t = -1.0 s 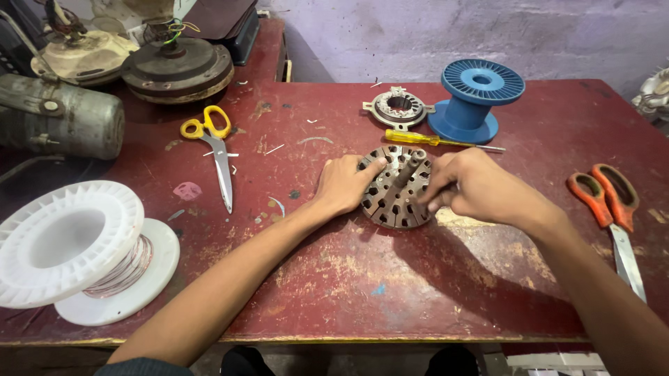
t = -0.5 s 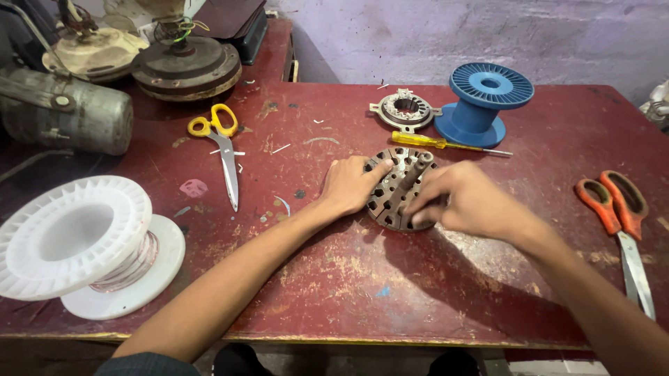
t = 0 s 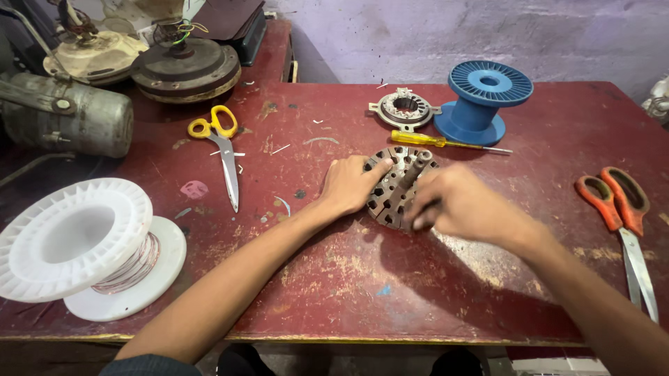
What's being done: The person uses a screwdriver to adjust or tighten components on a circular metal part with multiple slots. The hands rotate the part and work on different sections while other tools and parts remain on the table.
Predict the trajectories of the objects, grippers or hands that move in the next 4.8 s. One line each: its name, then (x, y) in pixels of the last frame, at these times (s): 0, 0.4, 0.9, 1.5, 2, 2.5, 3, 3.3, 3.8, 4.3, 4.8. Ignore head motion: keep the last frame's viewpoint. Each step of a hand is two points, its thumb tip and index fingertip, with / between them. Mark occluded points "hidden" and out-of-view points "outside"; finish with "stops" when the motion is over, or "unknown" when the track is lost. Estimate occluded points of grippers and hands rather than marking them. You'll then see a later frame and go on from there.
right hand: (436, 217)/(408, 216) (435, 210)/(419, 202) (428, 216)/(408, 210) (432, 214)/(410, 212) (434, 222)/(409, 220) (430, 215)/(410, 211) (432, 222)/(413, 222) stops

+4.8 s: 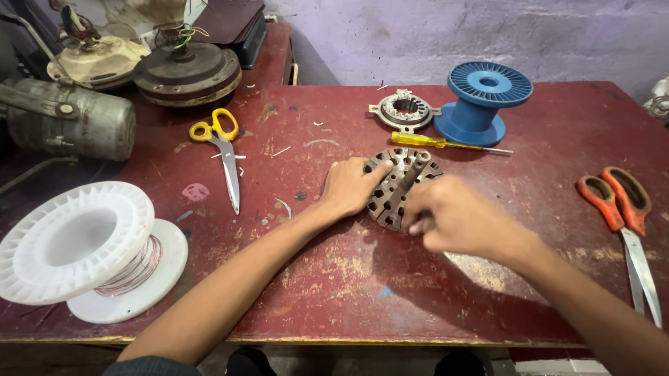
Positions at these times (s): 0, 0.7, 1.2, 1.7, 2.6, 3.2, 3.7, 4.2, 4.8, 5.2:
left hand: (390, 164)/(373, 176) (390, 164)/(373, 175) (391, 165)/(368, 181) (390, 165)/(368, 178) (389, 165)/(370, 179) (385, 154)/(359, 189) (384, 155)/(366, 180) stops
right hand: (429, 225)/(415, 223) (425, 225)/(411, 220) (427, 230)/(405, 223) (437, 218)/(418, 209) (422, 228)/(409, 221) (425, 224)/(406, 219) (423, 227)/(413, 223) (434, 211)/(417, 209) (428, 218)/(413, 214) (427, 212)/(414, 212)

